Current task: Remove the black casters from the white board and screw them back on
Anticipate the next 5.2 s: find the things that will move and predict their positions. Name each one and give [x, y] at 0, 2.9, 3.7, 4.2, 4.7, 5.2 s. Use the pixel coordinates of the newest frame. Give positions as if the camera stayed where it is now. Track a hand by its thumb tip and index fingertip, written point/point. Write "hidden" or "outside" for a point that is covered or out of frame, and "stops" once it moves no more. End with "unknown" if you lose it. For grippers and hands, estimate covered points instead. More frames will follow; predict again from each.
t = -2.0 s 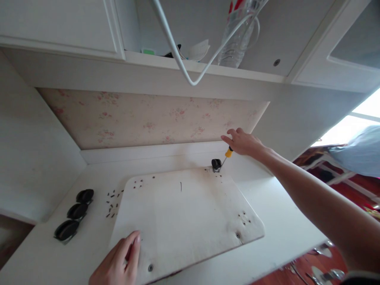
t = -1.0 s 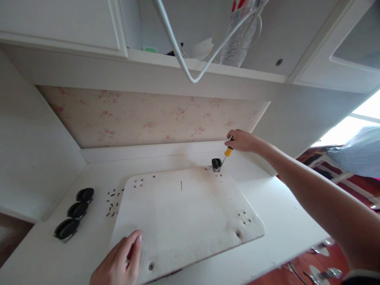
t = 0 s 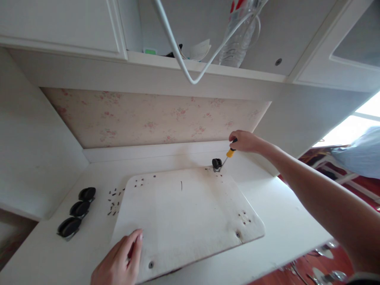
yellow and black screwdriver: [231, 151] [248, 200] [224, 192] [220, 190] [235, 178] [230, 164]
black caster: [217, 165] [217, 165] [217, 165] [205, 163] [198, 165] [198, 166]
left hand: [139, 242]/[140, 235] [113, 200]/[113, 201] [195, 179]/[193, 181] [198, 168]/[198, 169] [190, 160]/[189, 157] [194, 168]/[193, 165]
right hand: [233, 145]/[230, 143] [253, 206]/[247, 202] [223, 193]/[221, 195] [223, 194]/[220, 198] [235, 180]/[232, 180] [232, 162]/[230, 166]

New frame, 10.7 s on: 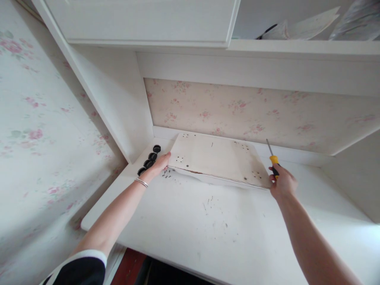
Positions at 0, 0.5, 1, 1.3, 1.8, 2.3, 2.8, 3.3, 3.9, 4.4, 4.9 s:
yellow and black screwdriver: [275, 163] [241, 202] [189, 210] [179, 190] [176, 194] stops
left hand: [172, 153]/[173, 157] [175, 188]/[175, 191] [175, 216]/[174, 215] [168, 210]/[165, 211] [178, 208]/[175, 208] [223, 189]/[218, 202] [220, 189]/[216, 203] [221, 190]/[218, 204] [217, 187]/[214, 202] stops
right hand: [274, 164]/[273, 166] [238, 215]/[238, 202] [183, 224]/[181, 215] [168, 206]/[175, 193] [195, 194]/[195, 191] [219, 193]/[216, 203] stops

